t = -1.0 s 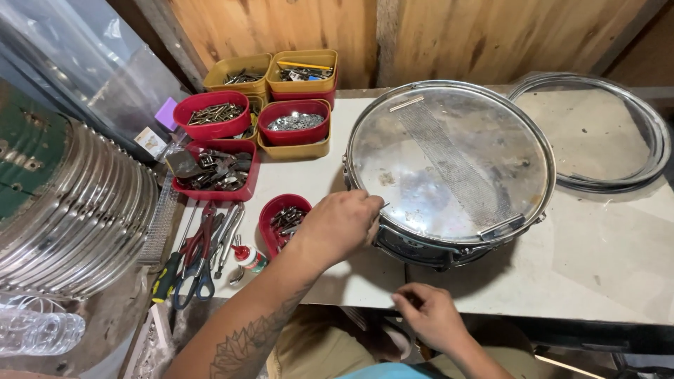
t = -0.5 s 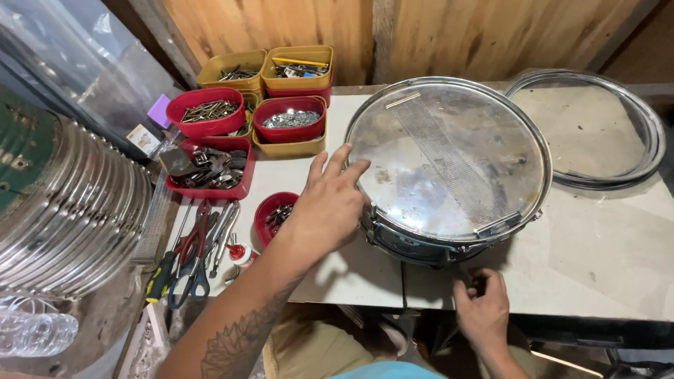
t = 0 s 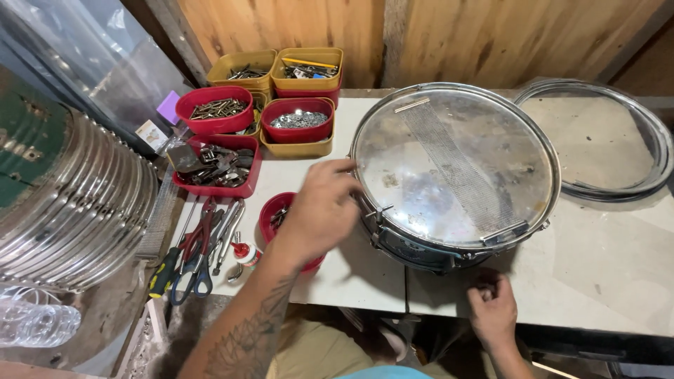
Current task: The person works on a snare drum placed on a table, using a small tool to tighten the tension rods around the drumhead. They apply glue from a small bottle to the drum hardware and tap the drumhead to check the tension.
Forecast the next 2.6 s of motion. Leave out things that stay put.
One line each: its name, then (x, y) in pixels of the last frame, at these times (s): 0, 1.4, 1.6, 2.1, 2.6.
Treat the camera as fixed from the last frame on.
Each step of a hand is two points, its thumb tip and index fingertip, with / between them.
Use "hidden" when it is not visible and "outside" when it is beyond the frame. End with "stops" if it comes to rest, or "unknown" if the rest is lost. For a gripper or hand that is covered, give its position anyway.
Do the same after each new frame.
snare drum: (455, 172) (421, 163) (426, 163) stops
small metal drum key: (379, 213) (379, 213) (379, 213) (452, 234) (454, 238)
left hand: (346, 202)/(359, 197) (353, 243)/(339, 214) (359, 245)/(346, 216) (353, 264)/(347, 234) (372, 287)/(372, 277)
right hand: (474, 290)/(480, 281) (537, 210)/(543, 195) (530, 230)/(517, 213) (475, 250)/(446, 227) (460, 246)/(464, 240)

